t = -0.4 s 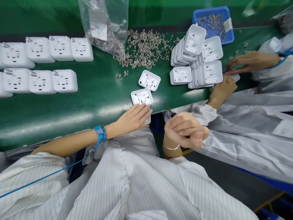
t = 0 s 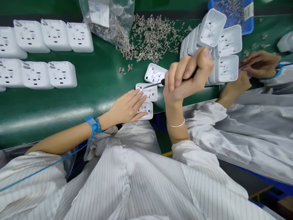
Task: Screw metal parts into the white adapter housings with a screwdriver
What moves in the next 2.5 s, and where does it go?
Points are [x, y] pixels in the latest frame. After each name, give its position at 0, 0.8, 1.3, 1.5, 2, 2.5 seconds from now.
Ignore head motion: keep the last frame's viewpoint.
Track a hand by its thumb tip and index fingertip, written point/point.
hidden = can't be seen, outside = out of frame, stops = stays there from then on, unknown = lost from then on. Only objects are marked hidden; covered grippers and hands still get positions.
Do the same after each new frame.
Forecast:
black-handled screwdriver: [166, 81] [137, 74] [147, 95] [141, 96] [135, 98] hidden
left hand: [145, 117]/[147, 99] [144, 112]/[145, 98] [142, 106]/[143, 89] [144, 111]/[147, 96] [144, 110]/[143, 97] [144, 110]/[145, 95]
right hand: [210, 43]/[188, 77] [137, 37]/[150, 66] [163, 62]/[176, 83] [150, 64]/[162, 83] [139, 74]/[153, 93] unknown

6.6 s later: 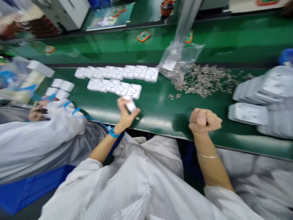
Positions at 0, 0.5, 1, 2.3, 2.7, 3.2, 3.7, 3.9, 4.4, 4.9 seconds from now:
black-handled screwdriver: hidden [170, 115] [162, 107] stops
white adapter housing: [130, 104] [110, 94] [87, 82] stops
white adapter housing: [130, 104] [110, 94] [87, 82] stops
white adapter housing: [130, 104] [110, 94] [87, 82] stops
small bunch of metal clips: [175, 96] [175, 96] hidden [163, 88] [163, 89] [163, 87] [162, 88] [164, 89] [163, 89] [161, 90]

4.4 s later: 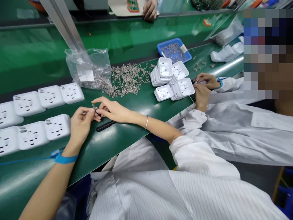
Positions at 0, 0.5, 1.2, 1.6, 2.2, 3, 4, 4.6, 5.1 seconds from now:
left hand: [95, 109]/[93, 111] [96, 111]/[95, 111] [98, 111]/[96, 107] [98, 112]/[93, 109] [97, 113]/[96, 109] [97, 110]/[92, 110] [96, 108]/[92, 112] [97, 110]/[95, 112] [97, 115]/[97, 114]
right hand: [97, 111]/[93, 105] [95, 110]/[96, 110] [96, 108]/[95, 108] [93, 111]/[93, 109] [95, 114]/[91, 111] [96, 112]/[92, 109] [99, 108]/[96, 106] [94, 111]/[94, 109] [93, 113]/[98, 114]

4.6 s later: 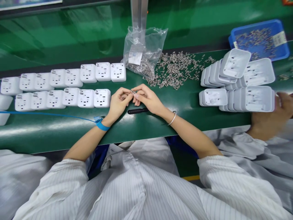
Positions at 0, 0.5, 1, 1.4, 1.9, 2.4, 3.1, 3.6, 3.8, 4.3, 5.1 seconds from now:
right hand: [133, 94]/[133, 92] [131, 96]/[134, 97] [135, 92]/[132, 94] [134, 94]/[135, 95] [137, 88]/[137, 89] [137, 88]/[136, 89] [135, 93]/[135, 95] [133, 95]/[135, 97] [138, 88]/[138, 90] [132, 97]/[132, 93] [134, 95]/[133, 91]

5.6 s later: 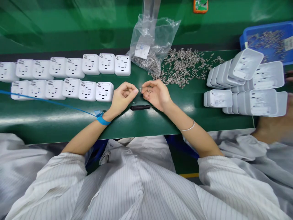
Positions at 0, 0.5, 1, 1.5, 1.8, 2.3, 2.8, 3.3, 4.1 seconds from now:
small bunch of metal clips: [140, 90] [139, 92] [136, 96] [138, 90] [139, 92] [140, 91] [139, 93] [138, 94] [141, 91]
left hand: [139, 87]/[134, 90] [132, 93]/[132, 89] [131, 97]/[132, 86] [139, 92]/[136, 86] [141, 93]/[136, 86] [141, 95]/[134, 88] [143, 96]/[135, 91] [142, 97]/[137, 91] [140, 93]/[140, 91]
right hand: [149, 74]/[144, 85] [138, 91]/[141, 92] [136, 97]/[139, 97] [137, 93]/[138, 91] [140, 92]/[140, 93] [140, 88]/[141, 89] [138, 90]/[140, 93] [136, 95]/[141, 95] [140, 94]/[142, 94]

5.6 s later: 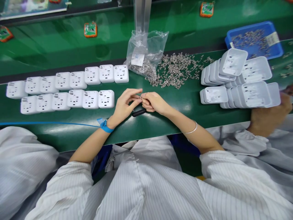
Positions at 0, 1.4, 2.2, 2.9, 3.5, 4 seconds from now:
left hand: [141, 101]/[142, 92] [139, 97]/[129, 93] [140, 96]/[129, 92] [139, 95]/[127, 94] [139, 96]/[128, 95] [141, 101]/[136, 102]
right hand: [140, 96]/[147, 103] [136, 97]/[140, 101] [141, 98]/[142, 96] [141, 95]/[141, 98] [138, 97]/[141, 100] [145, 85]/[144, 95]

